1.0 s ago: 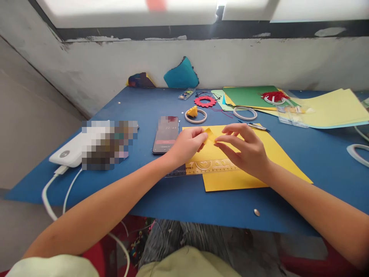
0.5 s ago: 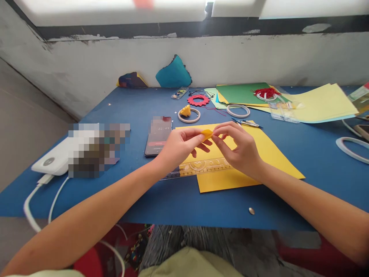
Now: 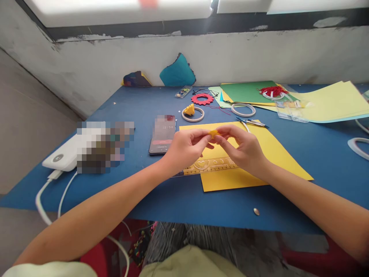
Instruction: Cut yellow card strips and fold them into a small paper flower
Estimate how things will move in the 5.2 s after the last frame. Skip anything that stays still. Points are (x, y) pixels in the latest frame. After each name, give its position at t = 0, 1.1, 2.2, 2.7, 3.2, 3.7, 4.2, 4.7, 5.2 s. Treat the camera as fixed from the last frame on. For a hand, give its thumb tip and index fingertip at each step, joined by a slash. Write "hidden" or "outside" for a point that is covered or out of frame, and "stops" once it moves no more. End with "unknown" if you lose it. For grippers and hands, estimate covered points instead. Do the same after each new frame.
small folded yellow paper piece: (213, 134) (213, 137) (217, 140) (216, 141) (212, 137) (211, 138) (211, 141) stops
left hand: (214, 138)/(218, 138) (213, 140)/(212, 148) (208, 144)/(214, 149) (209, 143)/(215, 147) (209, 139)/(212, 145) (211, 141)/(212, 148) (211, 143)/(214, 152) stops
right hand: (215, 138)/(215, 133) (215, 141)/(215, 140) (214, 139)/(217, 146) (214, 143)/(217, 146) (210, 141)/(213, 141) stops

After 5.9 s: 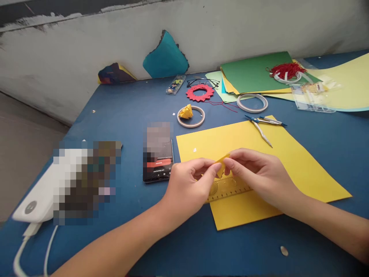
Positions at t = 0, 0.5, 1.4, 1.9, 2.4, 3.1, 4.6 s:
small folded yellow paper piece: (222, 164) (222, 166) (218, 157) (221, 161) (221, 161) (224, 168) (228, 176)
left hand: (222, 166)/(227, 172) (221, 168)/(226, 173) (220, 163)/(219, 172) (222, 168)/(219, 180) (220, 164)/(212, 182) (221, 169)/(219, 181) (225, 174)/(217, 190)
right hand: (222, 168)/(224, 167) (225, 168)/(226, 166) (220, 170)/(225, 179) (225, 170)/(236, 183) (223, 167)/(236, 179) (223, 162)/(236, 176) (226, 161)/(240, 176)

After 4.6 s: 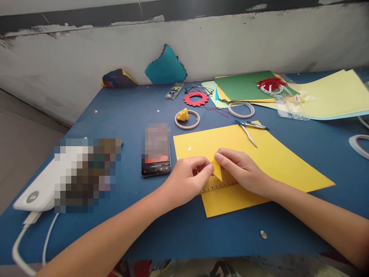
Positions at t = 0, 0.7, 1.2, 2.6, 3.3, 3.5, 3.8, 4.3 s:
small folded yellow paper piece: (217, 169) (212, 161) (211, 163) (216, 177) (209, 160) (209, 165) stops
left hand: (214, 167)/(207, 180) (213, 171)/(210, 183) (216, 177)/(210, 190) (230, 189)/(204, 186) (205, 159)/(198, 172) (210, 157)/(208, 167) (208, 157)/(207, 168) (207, 157)/(210, 166)
right hand: (215, 156)/(227, 169) (211, 177)/(217, 177) (210, 187)/(221, 186) (212, 182)/(218, 189) (215, 160)/(227, 174) (215, 164)/(218, 172) (216, 168)/(207, 157) (219, 165)/(206, 156)

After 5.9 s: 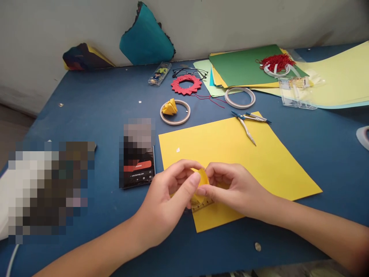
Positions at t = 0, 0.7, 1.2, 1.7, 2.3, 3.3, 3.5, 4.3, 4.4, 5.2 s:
small folded yellow paper piece: (200, 181) (196, 182) (202, 183) (202, 182) (202, 180) (201, 178) (202, 178) (197, 173) stops
left hand: (202, 175)/(205, 177) (205, 180)/(187, 199) (214, 190)/(200, 195) (209, 189)/(203, 198) (211, 189)/(209, 202) (213, 189)/(217, 204) (211, 188)/(213, 208) (192, 169)/(187, 176) (192, 169)/(186, 173) (190, 171)/(190, 165)
right hand: (195, 196)/(209, 190) (203, 187)/(205, 184) (206, 171)/(205, 176) (205, 170)/(205, 177) (205, 169)/(205, 174) (204, 175)/(208, 182) (205, 175)/(209, 182) (205, 172)/(204, 169) (204, 175)/(201, 167) (211, 180)/(199, 173)

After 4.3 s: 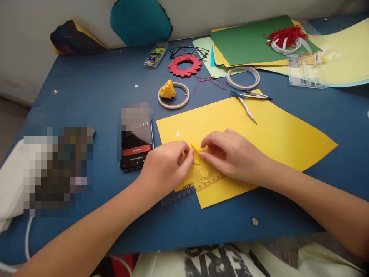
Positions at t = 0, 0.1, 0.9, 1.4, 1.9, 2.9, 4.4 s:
left hand: (191, 152)/(186, 160) (191, 152)/(185, 157) (189, 154)/(189, 148) (190, 158)/(190, 151) (190, 158)/(193, 149) (190, 157)/(191, 151) (186, 160)/(191, 150)
right hand: (203, 154)/(203, 151) (203, 157)/(200, 150) (210, 162)/(198, 155) (209, 163)/(199, 157) (212, 165)/(197, 157) (210, 166)/(196, 159) (209, 164)/(194, 156)

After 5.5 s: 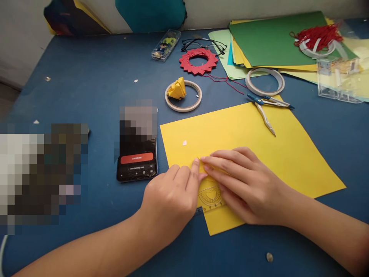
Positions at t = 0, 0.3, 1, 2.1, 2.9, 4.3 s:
right hand: (222, 185)/(206, 173) (221, 185)/(205, 175) (220, 184)/(207, 174) (224, 176)/(212, 175) (222, 179)/(209, 176) (225, 183)/(220, 183)

